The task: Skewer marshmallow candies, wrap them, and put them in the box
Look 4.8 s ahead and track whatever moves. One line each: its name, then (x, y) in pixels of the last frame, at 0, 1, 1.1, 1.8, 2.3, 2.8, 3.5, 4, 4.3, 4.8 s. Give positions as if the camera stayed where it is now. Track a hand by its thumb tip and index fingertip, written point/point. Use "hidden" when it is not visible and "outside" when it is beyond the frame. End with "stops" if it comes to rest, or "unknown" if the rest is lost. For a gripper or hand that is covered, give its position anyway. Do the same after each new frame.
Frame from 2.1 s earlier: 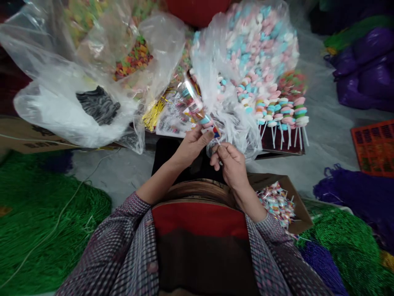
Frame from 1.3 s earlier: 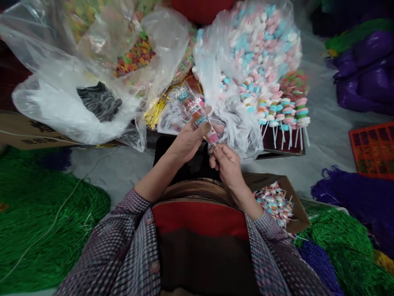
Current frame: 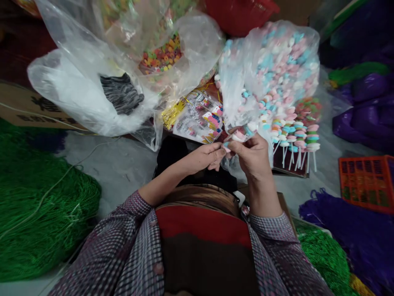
wrapped marshmallow skewer: (239, 138) (152, 95) (153, 96) (192, 103) (204, 104) (213, 110) (212, 112) (214, 112) (207, 118) (214, 138)
gold twist tie: hidden hidden (188, 104) (196, 118) (199, 121) (200, 123) (206, 127) (208, 127) (211, 130) (213, 131)
left hand: (233, 150)/(224, 159) (159, 104)/(162, 115) (160, 104)/(162, 115) (195, 121)/(192, 124) (199, 116)/(198, 127) (203, 123)/(204, 134) (203, 120)/(204, 133) (209, 122)/(206, 130) (201, 111)/(214, 116) (188, 100)/(208, 128)
right hand: (227, 142)/(231, 137) (190, 101)/(190, 105) (193, 102)/(193, 106) (202, 120)/(205, 125) (203, 125)/(199, 126) (204, 124)/(210, 133) (207, 127)/(207, 133) (210, 127)/(206, 132) (211, 127)/(210, 132) (214, 125)/(211, 130)

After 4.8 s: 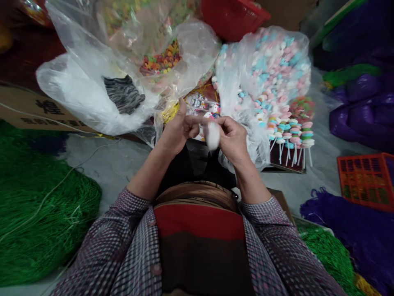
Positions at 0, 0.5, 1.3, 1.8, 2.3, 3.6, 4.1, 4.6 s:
wrapped marshmallow skewer: (212, 134) (209, 145) (301, 198) (281, 224) hidden hidden hidden hidden
printed clear candy wrapper: hidden hidden hidden hidden hidden (228, 132) (238, 138) (231, 131)
left hand: (186, 98)/(206, 124) (214, 137)/(216, 137) (209, 105)/(203, 107) unknown
right hand: (211, 122)/(209, 126) (216, 125)/(216, 131) (312, 191)/(310, 194) (286, 225)/(282, 223) (285, 208)/(280, 205) (242, 130)/(241, 141) (259, 129)/(254, 151) (308, 144)/(304, 147)

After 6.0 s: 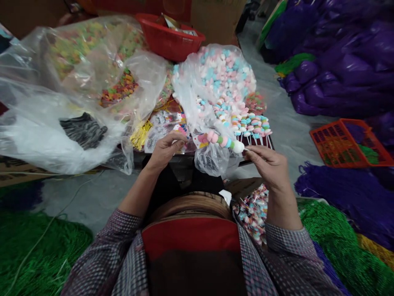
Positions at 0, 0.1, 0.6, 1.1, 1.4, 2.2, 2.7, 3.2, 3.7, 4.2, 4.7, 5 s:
marshmallow skewer: (225, 142) (225, 145) (229, 145) (224, 149) (225, 145) (227, 141) (227, 148) (231, 143) (223, 146) (217, 152) (208, 148) (203, 144)
printed clear candy wrapper: (192, 141) (193, 144) (195, 143) (192, 143) (193, 143) (195, 141) (196, 146) (199, 144) (196, 144) (197, 150) (189, 133) (181, 118)
left hand: (184, 142)/(187, 141) (186, 142)/(188, 142) (187, 141)/(188, 143) (186, 140)/(186, 142) (187, 142)/(187, 142) (187, 141)/(188, 141) (190, 143)/(189, 145) (191, 143)/(191, 144) (189, 140)/(189, 142) (193, 144)/(192, 147) (195, 128)/(187, 111) (188, 117)/(189, 100)
right hand: (246, 151)/(241, 148) (246, 152)/(242, 149) (251, 152)/(248, 151) (250, 154)/(246, 153) (250, 153)/(247, 151) (248, 154)/(245, 152) (252, 152)/(249, 155) (252, 152)/(250, 151) (244, 155)/(240, 152) (236, 156)/(234, 156) (224, 158)/(220, 157) (218, 155)/(214, 153)

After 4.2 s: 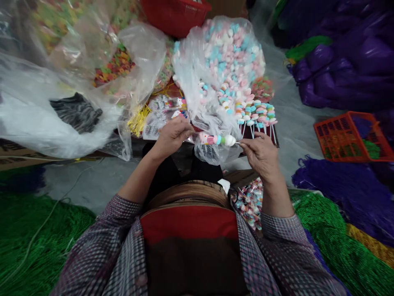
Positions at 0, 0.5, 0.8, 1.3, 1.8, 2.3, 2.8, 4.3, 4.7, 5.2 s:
marshmallow skewer: (217, 140) (208, 135) (204, 129) (206, 122) (209, 128) (205, 135) (207, 131) (209, 92) (196, 98) (193, 100)
printed clear candy wrapper: (197, 136) (189, 118) (180, 98) (191, 97) (202, 110) (198, 123) (202, 124) (209, 92) (196, 98) (193, 100)
left hand: (193, 130)/(192, 134) (196, 111)/(187, 91) (188, 94)/(190, 78) (225, 107)/(212, 107) (210, 83)/(212, 70) (207, 93)/(209, 99) (223, 110)/(215, 112) (219, 126)/(209, 133) (215, 135)/(203, 145) (220, 122)/(215, 106)
right hand: (238, 144)/(235, 145) (225, 145)/(221, 145) (219, 142)/(214, 140) (218, 145)/(209, 152) (220, 152)/(212, 154) (222, 150)/(212, 158) (214, 150)/(208, 150) (220, 144)/(209, 145) (217, 142)/(207, 146) (210, 145)/(201, 149)

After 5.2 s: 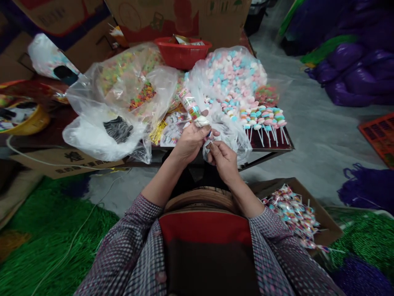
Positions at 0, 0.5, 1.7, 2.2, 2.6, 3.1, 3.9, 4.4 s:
marshmallow skewer: (193, 109) (194, 111) (216, 130) (215, 130) (212, 129) (212, 129) (210, 132) (213, 130)
printed clear candy wrapper: (193, 109) (194, 111) (216, 130) (215, 130) (212, 129) (212, 129) (210, 132) (214, 129)
left hand: (215, 123)/(212, 112) (208, 131)/(207, 137) (209, 144)/(209, 146) (208, 142)/(207, 147) (207, 139)/(206, 145) unknown
right hand: (210, 143)/(205, 149) (204, 149)/(206, 153) (215, 122)/(214, 108) (215, 121)/(215, 108) (210, 123)/(210, 112) (211, 122)/(210, 112) (211, 123)/(212, 107) (207, 120)/(205, 112)

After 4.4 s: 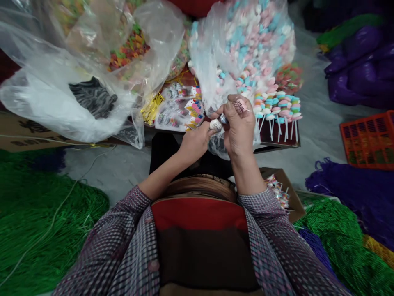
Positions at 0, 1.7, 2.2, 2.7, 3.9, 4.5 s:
marshmallow skewer: (228, 117) (117, 88) (158, 88) (178, 86) (186, 95) (187, 95)
printed clear candy wrapper: (229, 115) (117, 88) (158, 88) (178, 86) (186, 93) (187, 92)
gold twist tie: hidden (168, 92) (167, 103) (175, 108) (184, 114) (184, 116)
left hand: (220, 128)/(211, 134) (130, 101)/(137, 113) (162, 101)/(164, 114) (175, 102)/(177, 115) (181, 105)/(183, 123) unknown
right hand: (227, 104)/(221, 90) (171, 93)/(172, 97) (172, 104)/(173, 107) (182, 110)/(180, 114) (182, 110)/(186, 120) (185, 113)/(187, 119)

